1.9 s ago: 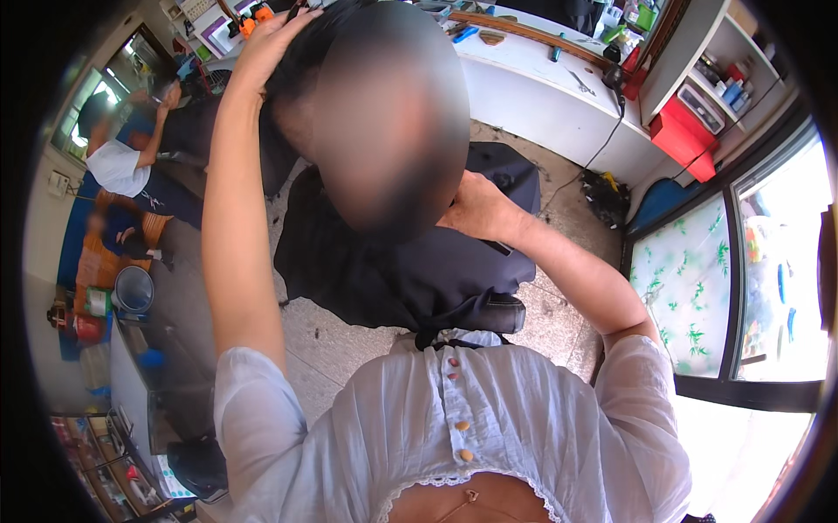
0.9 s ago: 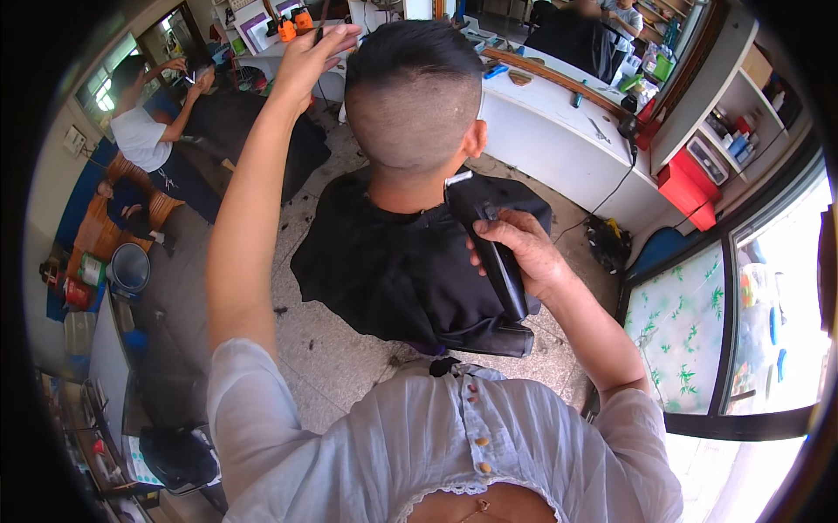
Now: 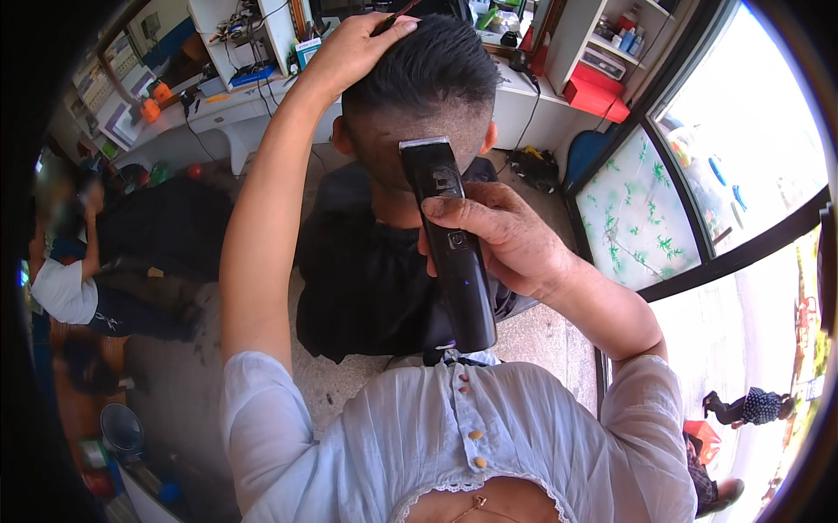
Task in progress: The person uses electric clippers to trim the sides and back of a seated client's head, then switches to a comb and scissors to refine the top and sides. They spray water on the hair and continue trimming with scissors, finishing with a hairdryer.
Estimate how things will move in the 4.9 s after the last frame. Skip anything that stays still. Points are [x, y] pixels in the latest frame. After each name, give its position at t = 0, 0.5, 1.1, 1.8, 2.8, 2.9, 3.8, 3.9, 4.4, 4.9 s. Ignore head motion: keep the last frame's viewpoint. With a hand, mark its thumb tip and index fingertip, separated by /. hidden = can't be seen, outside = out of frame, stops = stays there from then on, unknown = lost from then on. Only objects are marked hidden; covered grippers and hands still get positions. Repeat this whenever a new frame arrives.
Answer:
black electric hair clipper: [449, 242] [435, 210] [452, 189] [465, 216] [499, 178] [503, 193] [512, 190] [513, 176] [516, 155] [462, 234]
red comb: [403, 10] [406, 16] [410, 11] [402, 9] [384, 3] [384, 2] outside outside outside outside
left hand: [416, 27]/[410, 23] [419, 26]/[413, 21] [408, 31]/[408, 22] [401, 29]/[404, 27] [382, 31]/[389, 26] [383, 29]/[390, 26] [373, 29]/[382, 26] [374, 28]/[383, 27] [365, 28]/[373, 27] [379, 10]/[393, 18]
right hand: [435, 204]/[427, 218] [424, 166]/[421, 183] [448, 151]/[431, 171] [464, 179]/[436, 190] [508, 124]/[460, 144] [510, 144]/[462, 163] [511, 146]/[475, 175] [510, 132]/[472, 160] [519, 108]/[476, 136] [460, 230]/[437, 211]

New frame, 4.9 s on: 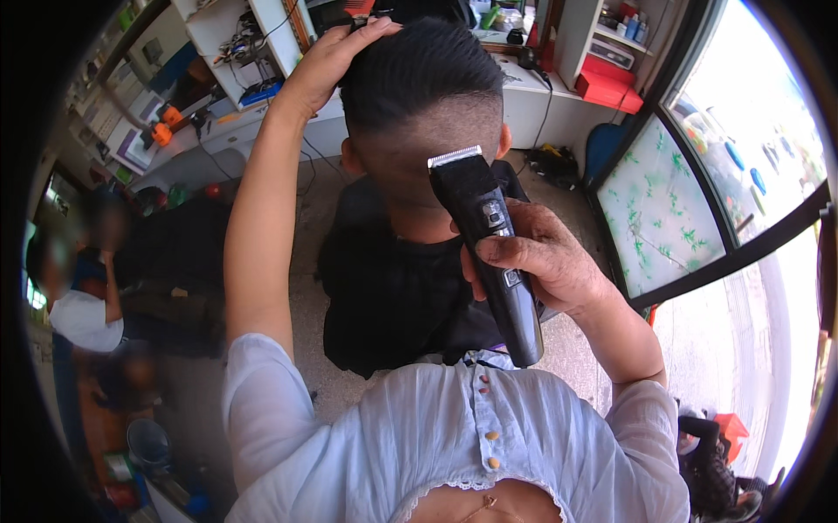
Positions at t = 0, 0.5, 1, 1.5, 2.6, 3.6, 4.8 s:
black electric hair clipper: [488, 254] [364, 264] [351, 232] [339, 228] [381, 254] [401, 255] [456, 260]
red comb: [360, 10] [396, 21] hidden hidden [404, 22] [406, 10] outside
left hand: [379, 22]/[396, 27] [415, 26]/[442, 32] [419, 26]/[449, 39] [415, 25]/[448, 37] [415, 30]/[447, 37] [412, 27]/[441, 35] [404, 25]/[436, 33]
right hand: [486, 252]/[461, 230] [335, 239]/[370, 233] [328, 191]/[360, 202] [315, 192]/[351, 197] [368, 215]/[386, 227] [399, 206]/[399, 222] [462, 207]/[441, 214]

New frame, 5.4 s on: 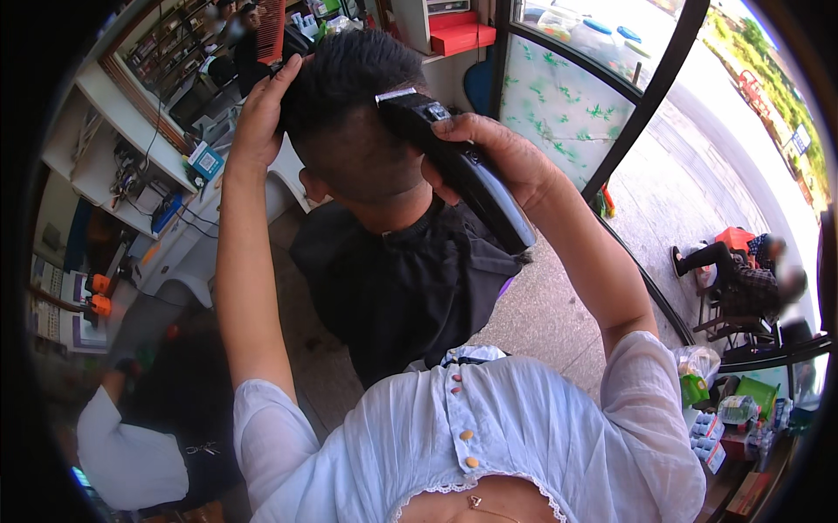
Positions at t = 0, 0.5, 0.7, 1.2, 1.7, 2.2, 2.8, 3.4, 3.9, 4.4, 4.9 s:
black electric hair clipper: [457, 169] [462, 150] [448, 194] [393, 220] [371, 230] [354, 244] [349, 274] [325, 238] [318, 228] [311, 225] [308, 217]
red comb: [271, 31] [259, 42] [271, 43] [290, 40] [294, 45] hidden hidden hidden hidden hidden hidden
left hand: [293, 58]/[315, 57] [284, 60]/[309, 59] [292, 57]/[317, 54] [306, 55]/[332, 53] [309, 54]/[341, 50] [302, 49]/[347, 50] [307, 51]/[341, 55] [311, 55]/[345, 62] [306, 52]/[346, 61] [318, 51]/[359, 58] [309, 59]/[347, 66]
right hand: [443, 124]/[415, 153] [449, 105]/[415, 136] [432, 152]/[410, 171] [364, 189]/[382, 196] [344, 202]/[367, 202] [318, 217]/[348, 204] [312, 238]/[341, 219] [298, 207]/[334, 200] [296, 204]/[332, 202] [294, 197]/[327, 197] [292, 189]/[323, 187]

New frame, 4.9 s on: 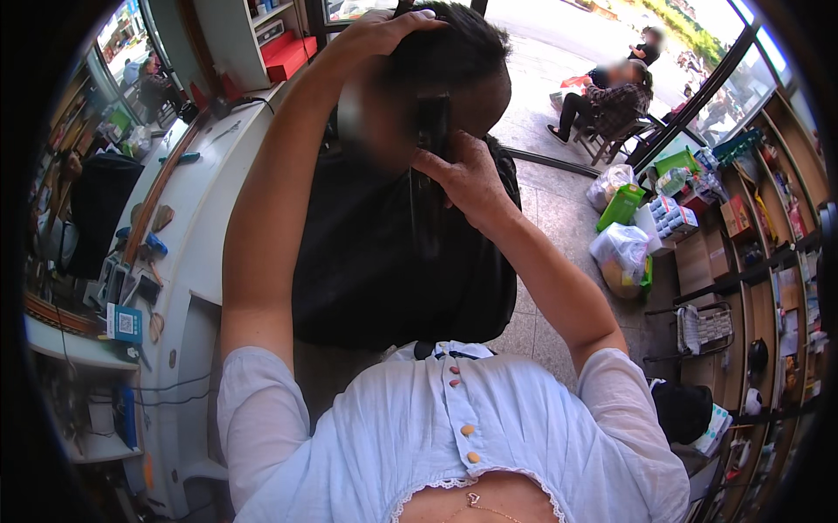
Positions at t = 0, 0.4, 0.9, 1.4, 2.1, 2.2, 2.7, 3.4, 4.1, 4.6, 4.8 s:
black electric hair clipper: [428, 175] [404, 184] [375, 190] [386, 179] [428, 156] [433, 151] [446, 154] [379, 211] [422, 168] [483, 183] [475, 180]
red comb: hidden hidden hidden hidden [390, 1] outside outside outside outside [292, 70] [370, 90]
left hand: [428, 15]/[439, 28] [436, 14]/[449, 27] [436, 14]/[433, 33] [426, 14]/[440, 28] [413, 15]/[433, 23] [416, 12]/[434, 20] [414, 11]/[428, 21] [416, 10]/[431, 22] [401, 14]/[419, 26] [354, 96]/[362, 103] [410, 130]/[400, 145]
right hand: [406, 152]/[418, 147] [386, 153]/[402, 137] [360, 161]/[377, 146] [368, 162]/[383, 141] [424, 133]/[420, 139] [429, 128]/[425, 135] [440, 126]/[434, 134] [369, 192]/[376, 194] [420, 157]/[414, 160] [476, 200]/[478, 194] [473, 201]/[479, 188]

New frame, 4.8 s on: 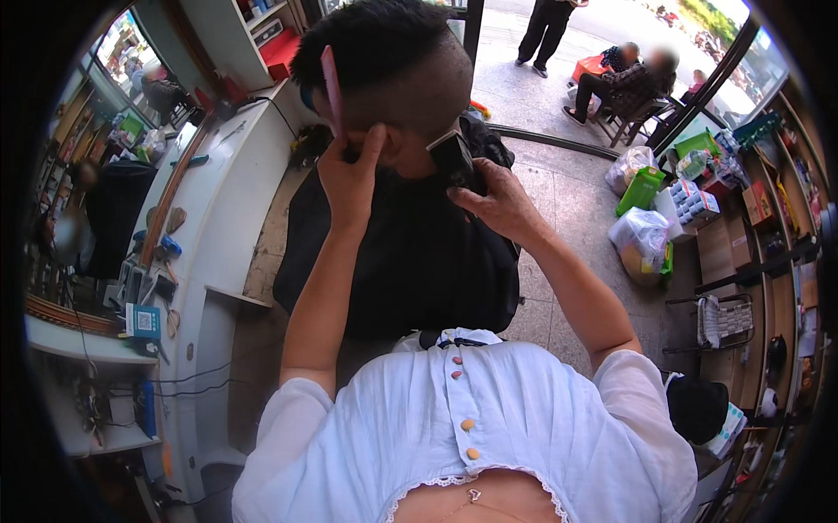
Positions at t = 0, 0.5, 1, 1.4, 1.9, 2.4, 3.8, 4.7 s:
black electric hair clipper: [456, 170] [438, 159] [400, 139] [550, 210] [594, 251] [603, 256] [494, 323] [201, 366]
red comb: [333, 92] [318, 105] [320, 107] [435, 100] [381, 54] [433, 56] [337, 400] [279, 438]
left hand: [376, 127]/[371, 142] [372, 135]/[374, 134] [370, 137]/[373, 137] [385, 136]/[368, 126] [321, 96]/[326, 76] [345, 65]/[377, 42] [344, 401]/[349, 401] [291, 446]/[293, 442]
right hand: [452, 193]/[463, 178] [433, 175]/[447, 149] [401, 158]/[413, 135] [550, 180]/[530, 187] [597, 225]/[578, 228] [606, 232]/[587, 235] [508, 315]/[475, 280] [223, 330]/[229, 327]

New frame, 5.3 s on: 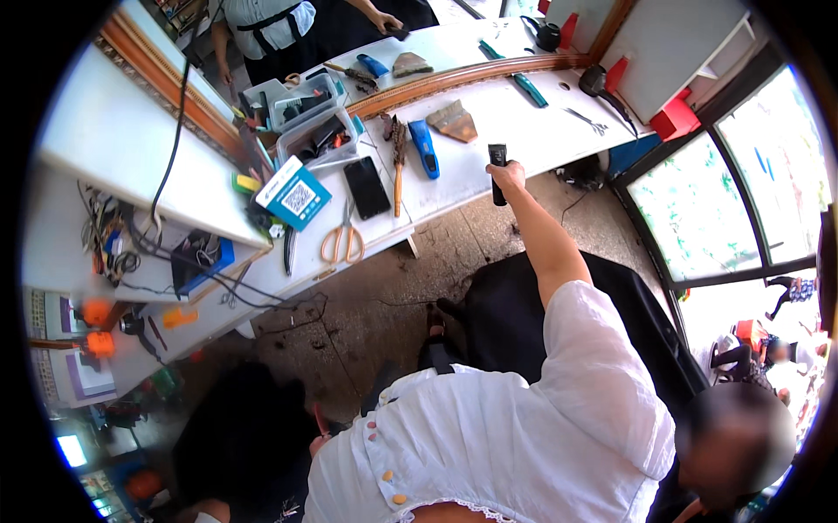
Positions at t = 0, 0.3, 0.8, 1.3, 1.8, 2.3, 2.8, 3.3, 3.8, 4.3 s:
black electric hair clipper: [499, 174] [484, 139] [479, 128] [479, 128] [479, 128] [479, 128] [479, 128] [479, 128] hidden hidden
red comb: [321, 421] [313, 388] [322, 390] [338, 361] [355, 327] [406, 307] [695, 498] outside [692, 503] [685, 488]
teal hair trimmer: [530, 90] [530, 90] [529, 91] [514, 106] [513, 105] [513, 105] [513, 105] [513, 105] [513, 105] hidden
left hand: [323, 430]/[325, 431] [318, 405]/[321, 406] [325, 401]/[327, 405] [328, 358]/[330, 363] [344, 338]/[344, 344] [382, 323]/[385, 324] [674, 479]/[685, 482] [671, 513]/[677, 512] [685, 494]/[687, 488] [679, 493]/[682, 484]
right hand: [488, 170]/[501, 172] [476, 134]/[494, 136] [533, 103]/[541, 99] [511, 122]/[522, 116] [491, 210]/[504, 195] [457, 361]/[465, 338] [526, 475]/[536, 466] [493, 510]/[500, 505] outside outside

